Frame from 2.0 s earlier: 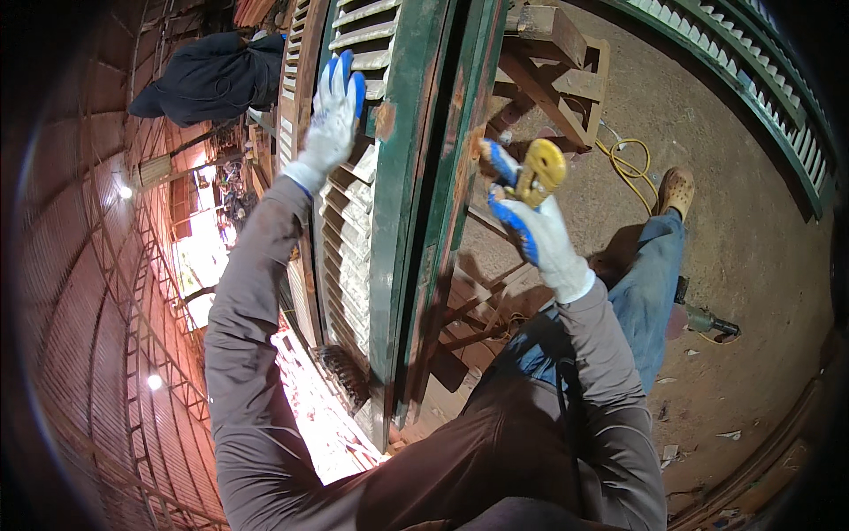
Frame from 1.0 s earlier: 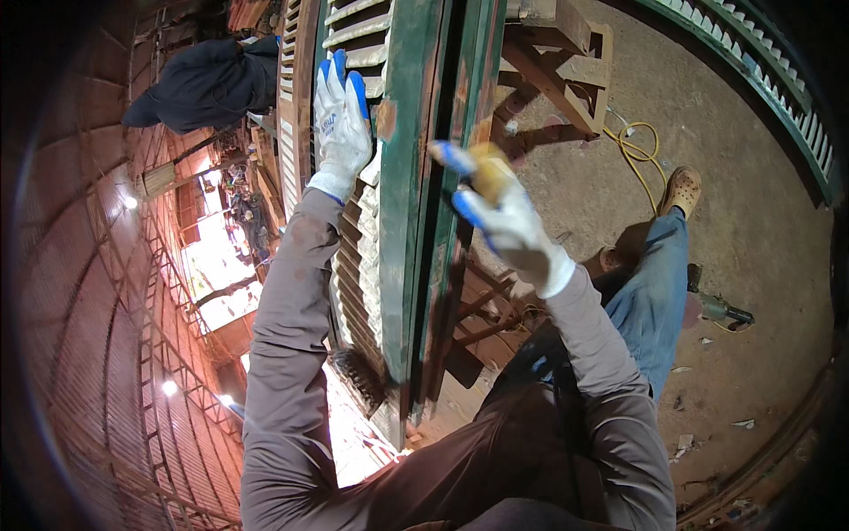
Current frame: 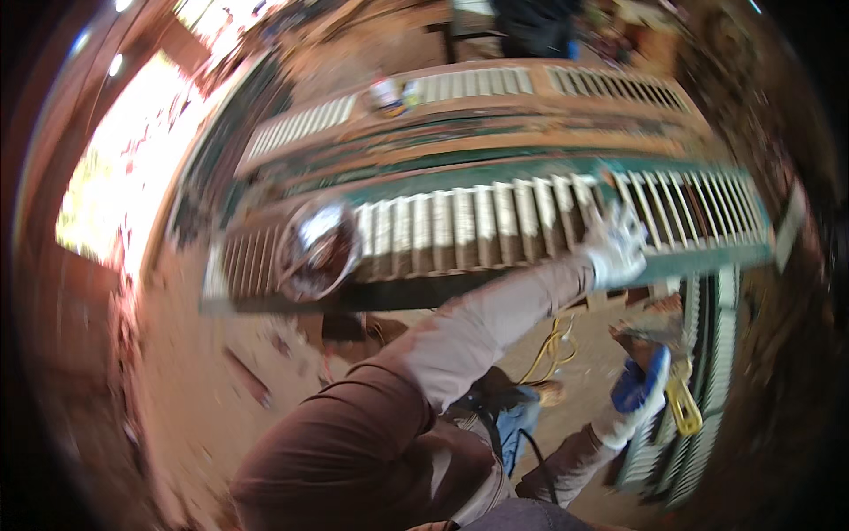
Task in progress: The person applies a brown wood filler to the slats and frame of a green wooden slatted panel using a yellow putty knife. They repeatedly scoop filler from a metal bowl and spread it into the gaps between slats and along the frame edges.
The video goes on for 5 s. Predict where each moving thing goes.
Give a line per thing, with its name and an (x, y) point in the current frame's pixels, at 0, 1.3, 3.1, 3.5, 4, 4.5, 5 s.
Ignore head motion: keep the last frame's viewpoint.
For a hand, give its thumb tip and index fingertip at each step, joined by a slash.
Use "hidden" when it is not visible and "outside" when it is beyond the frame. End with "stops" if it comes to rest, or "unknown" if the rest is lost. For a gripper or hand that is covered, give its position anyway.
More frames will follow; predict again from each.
yellow-handled putty knife: (667, 374) (348, 223) (359, 182) (362, 192) (375, 172) (537, 313) (600, 345)
metal bowl of brown filler with a stick: (318, 248) (324, 251) (331, 231) (325, 227) (333, 224) (326, 235) (326, 235)
left hand: (640, 259)/(636, 223) (337, 292)/(335, 273) (352, 269)/(331, 263) (363, 260)/(333, 259) (367, 261)/(333, 264) (381, 311)/(364, 285) (616, 199)/(615, 168)
right hand: (640, 362)/(661, 343) (350, 245)/(367, 221) (352, 204)/(368, 193) (353, 206)/(367, 195) (361, 196)/(368, 184) (513, 306)/(522, 281) (599, 326)/(618, 324)

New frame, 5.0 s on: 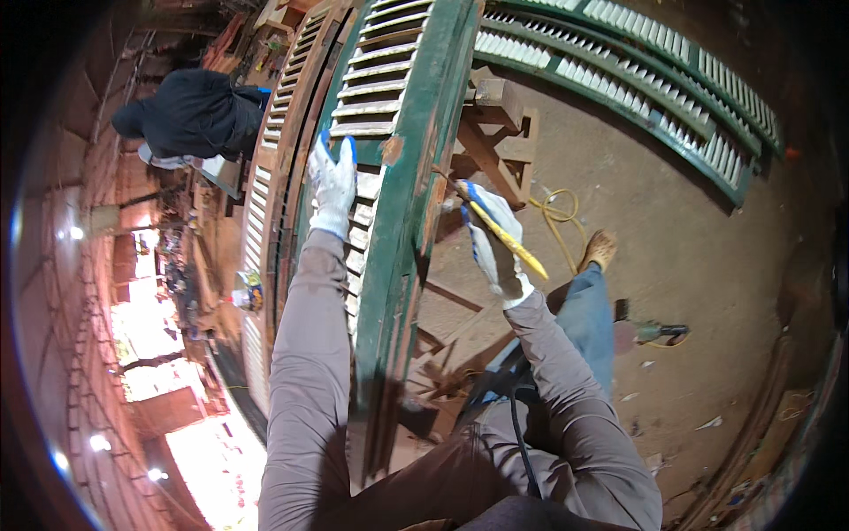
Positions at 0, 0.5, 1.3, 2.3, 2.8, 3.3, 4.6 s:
yellow-handled putty knife: (487, 219) (438, 227) (442, 230) (451, 227) (458, 226) (450, 241) (431, 248)
left hand: (347, 147)/(322, 138) (352, 143)/(339, 126) (354, 148)/(344, 125) (354, 150)/(346, 125) (353, 161)/(353, 127) (352, 160)/(350, 127) (343, 151)/(337, 129)
right hand: (464, 213)/(466, 190) (427, 216)/(427, 195) (425, 215)/(424, 198) (432, 215)/(434, 192) (437, 216)/(440, 195) (429, 230)/(435, 208) (425, 240)/(415, 217)

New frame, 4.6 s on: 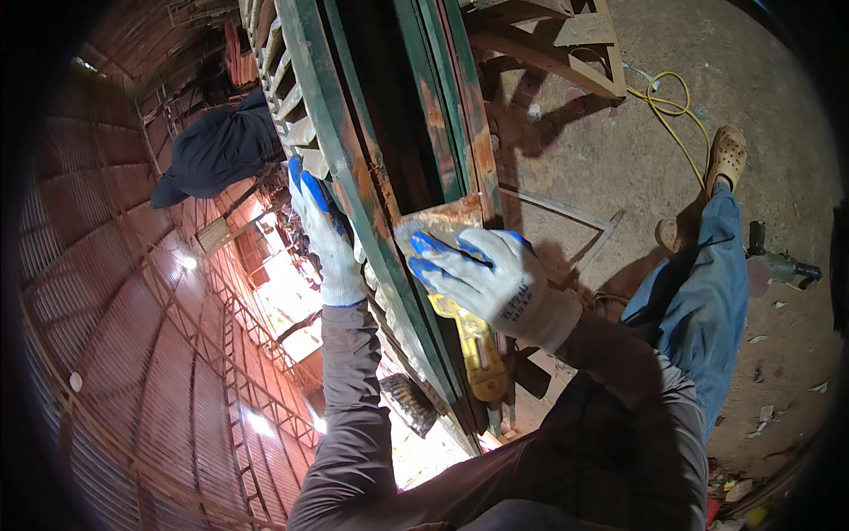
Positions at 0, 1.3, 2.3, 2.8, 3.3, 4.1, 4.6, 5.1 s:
yellow-handled putty knife: (459, 303) (470, 273) (449, 204) (471, 237) (457, 290) (553, 292) (590, 228) (473, 193)
left hand: (315, 193)/(300, 163) (320, 195)/(301, 163) (318, 193)/(299, 163) (330, 192)/(304, 164) (327, 176)/(305, 155) (370, 176)/(343, 156) (520, 345)/(484, 318) (500, 353)/(468, 339)
right hand: (450, 288)/(424, 267) (458, 293)/(428, 261) (434, 239)/(391, 196) (465, 287)/(457, 270) (476, 326)/(481, 305) (582, 312)/(521, 275) (598, 249)/(590, 223) (474, 229)/(449, 205)

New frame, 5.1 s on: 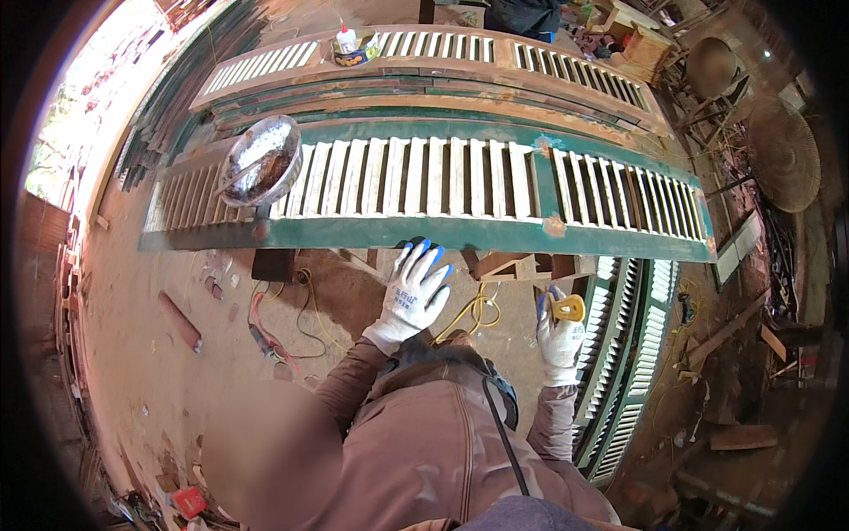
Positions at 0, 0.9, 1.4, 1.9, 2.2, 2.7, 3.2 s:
yellow-handled putty knife: (566, 309) (602, 306) (611, 308) (566, 259) (505, 241) (340, 212) (307, 225)
metal bowl of brown filler with a stick: (261, 162) (261, 165) (231, 213) (257, 366) (258, 352) (226, 329) (189, 309)
left hand: (444, 290)/(448, 267) (250, 192)/(262, 185) (228, 251)/(247, 239) (293, 378)/(290, 382) (292, 375)/(292, 381) (250, 358)/(252, 349) (212, 347)/(214, 340)
right hand: (546, 299)/(553, 289) (596, 294)/(598, 277) (607, 292)/(609, 272) (569, 253)/(559, 231) (493, 229)/(480, 215) (327, 206)/(331, 194) (292, 211)/(304, 202)

